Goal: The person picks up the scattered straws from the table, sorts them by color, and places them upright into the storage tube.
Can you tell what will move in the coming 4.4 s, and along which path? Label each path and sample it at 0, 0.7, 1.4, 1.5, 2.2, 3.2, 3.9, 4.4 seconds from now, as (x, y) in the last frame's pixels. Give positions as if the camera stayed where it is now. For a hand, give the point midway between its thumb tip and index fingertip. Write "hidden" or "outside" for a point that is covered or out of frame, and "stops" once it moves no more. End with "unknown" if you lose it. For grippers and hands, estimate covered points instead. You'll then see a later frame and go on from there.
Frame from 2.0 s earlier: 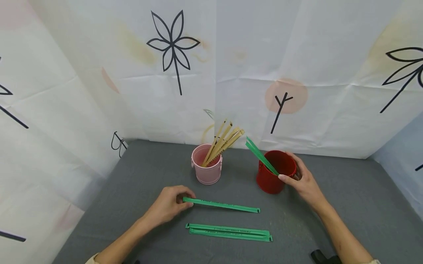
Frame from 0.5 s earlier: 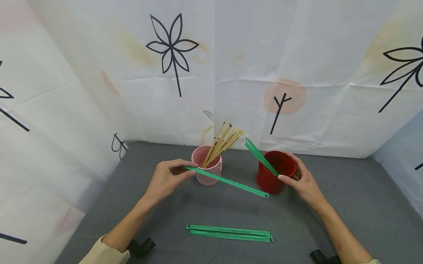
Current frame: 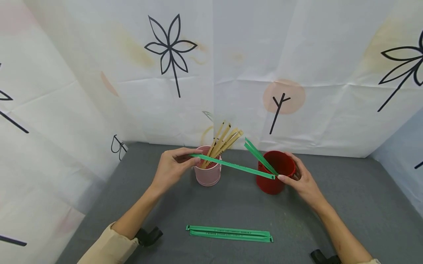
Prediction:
green wrapped straw: (233, 166) (240, 154) (250, 158) (252, 158) (260, 158) hidden hidden hidden
left hand: (199, 157) (209, 144) (226, 145) (229, 145) (247, 149) (241, 159) (223, 170) (209, 182)

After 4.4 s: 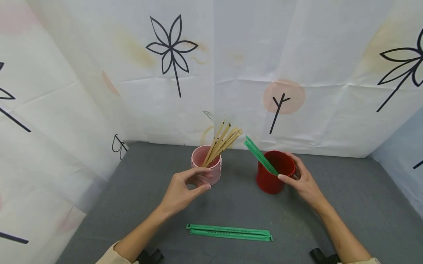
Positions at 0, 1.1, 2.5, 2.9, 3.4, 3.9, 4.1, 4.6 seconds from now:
green wrapped straw: (228, 230) (228, 230) (230, 228) (230, 228) (230, 224) (230, 218) (230, 212) (228, 205)
green wrapped straw: (231, 235) (231, 235) (232, 239) (233, 241) (233, 242) stops
left hand: (210, 181) (200, 212) (195, 227) (198, 224) (199, 223) (200, 218) (199, 213) (200, 204)

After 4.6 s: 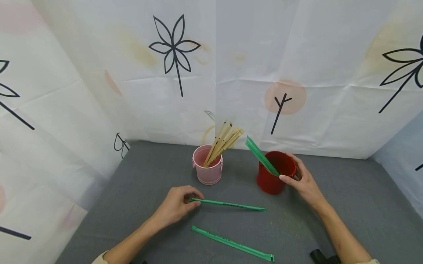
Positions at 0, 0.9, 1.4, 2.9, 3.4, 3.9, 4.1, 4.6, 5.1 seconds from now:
green wrapped straw: (229, 205) (230, 192) (233, 176) (248, 160) (254, 160) (261, 160) stops
left hand: (201, 204) (204, 185) (204, 172) (225, 150) (234, 149) (247, 149) (249, 149) (255, 151) (254, 155)

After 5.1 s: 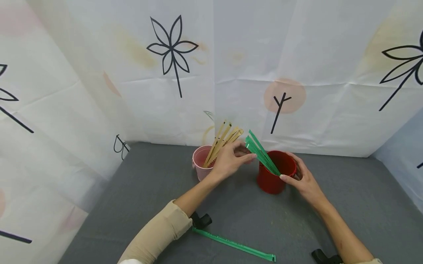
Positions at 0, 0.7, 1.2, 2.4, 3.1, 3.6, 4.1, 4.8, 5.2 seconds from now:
green wrapped straw: (235, 244) (235, 244) (235, 244) (235, 244) (234, 245) (235, 239) (232, 221) (231, 209) (236, 195)
left hand: (253, 155) (243, 165) (232, 182) (211, 228) (205, 234) (207, 231) (206, 216) (205, 201) (206, 189)

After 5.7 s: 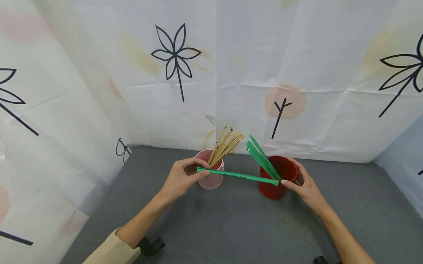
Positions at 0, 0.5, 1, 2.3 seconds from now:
green wrapped straw: (237, 175) (241, 164) (249, 164) (264, 165)
left hand: (208, 172) (215, 162) (225, 159) (254, 156)

